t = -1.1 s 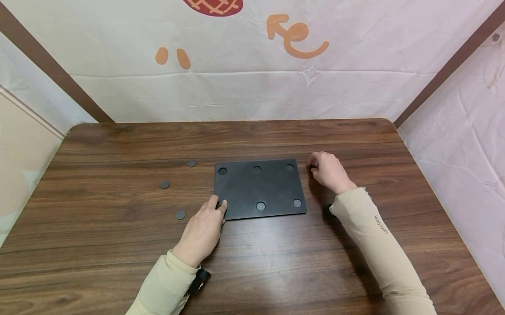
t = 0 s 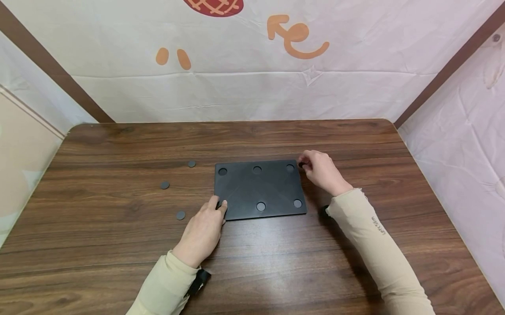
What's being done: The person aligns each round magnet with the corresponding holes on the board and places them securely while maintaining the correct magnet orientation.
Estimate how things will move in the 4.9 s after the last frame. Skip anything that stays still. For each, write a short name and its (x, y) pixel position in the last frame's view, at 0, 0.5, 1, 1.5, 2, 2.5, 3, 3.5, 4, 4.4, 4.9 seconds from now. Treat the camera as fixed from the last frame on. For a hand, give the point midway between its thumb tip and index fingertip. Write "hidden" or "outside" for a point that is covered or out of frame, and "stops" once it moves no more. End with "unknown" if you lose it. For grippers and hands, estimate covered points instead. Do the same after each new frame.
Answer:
round dark gray magnet: (301, 164) (293, 166) stops
right hand: (292, 164) (284, 166) (281, 166) (281, 165) (282, 164) (282, 165) (281, 166) (281, 167) (281, 168) (278, 175) (277, 185)

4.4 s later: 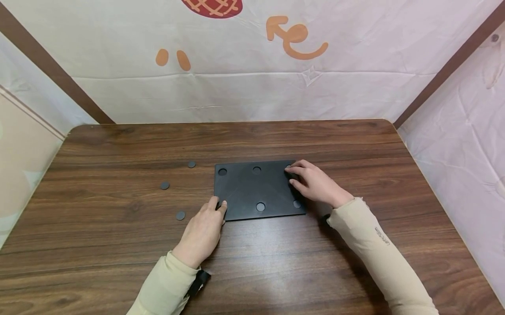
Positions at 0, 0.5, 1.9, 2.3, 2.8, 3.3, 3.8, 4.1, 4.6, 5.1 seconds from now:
left hand: (216, 212) (216, 212) (216, 212) (216, 213) (215, 213) (201, 211) (184, 212) (180, 212) (175, 211) (173, 209)
right hand: (277, 175) (276, 186) (280, 204) stops

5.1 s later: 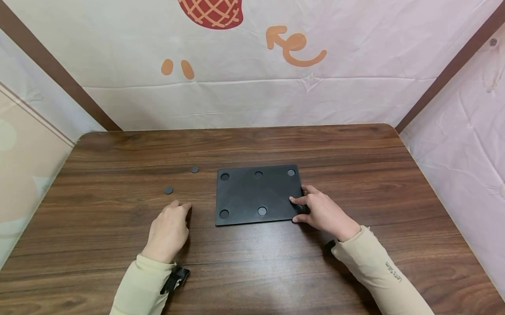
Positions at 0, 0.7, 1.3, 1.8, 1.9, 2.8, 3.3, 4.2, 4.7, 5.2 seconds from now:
round dark gray magnet: hidden hidden hidden hidden hidden (214, 210) (224, 211) stops
left hand: (176, 212) (176, 213) (179, 217) (189, 216) (192, 215) (207, 210) (214, 210) stops

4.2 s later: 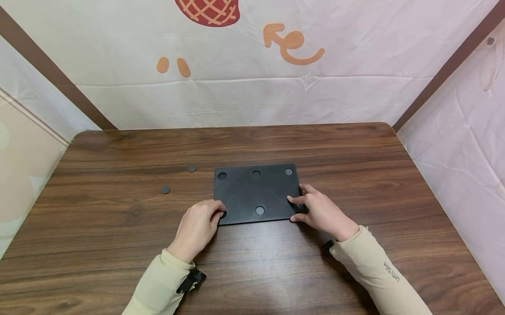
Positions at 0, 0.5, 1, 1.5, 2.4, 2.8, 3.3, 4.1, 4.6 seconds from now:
left hand: (214, 214) (213, 214) (213, 214) (212, 220) (209, 214) (208, 211) (196, 205) (178, 201) (171, 200)

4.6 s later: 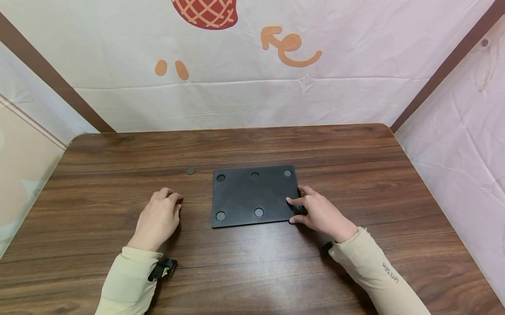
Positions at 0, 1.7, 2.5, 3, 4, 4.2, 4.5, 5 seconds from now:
round dark gray magnet: hidden (164, 200) (163, 201) (163, 201) (177, 191) (182, 189) (189, 187) (197, 184)
left hand: (170, 202) (157, 200) (156, 201) (156, 203) (171, 190) (174, 188) (181, 187) (191, 183)

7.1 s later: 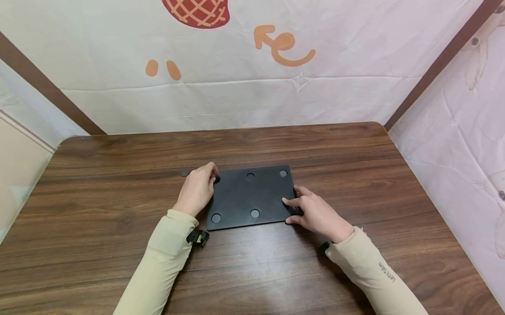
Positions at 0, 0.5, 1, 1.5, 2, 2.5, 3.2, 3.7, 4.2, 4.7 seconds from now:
left hand: (207, 176) (206, 178) (206, 178) (207, 182) (205, 179) (194, 175) (186, 175) (181, 178) stops

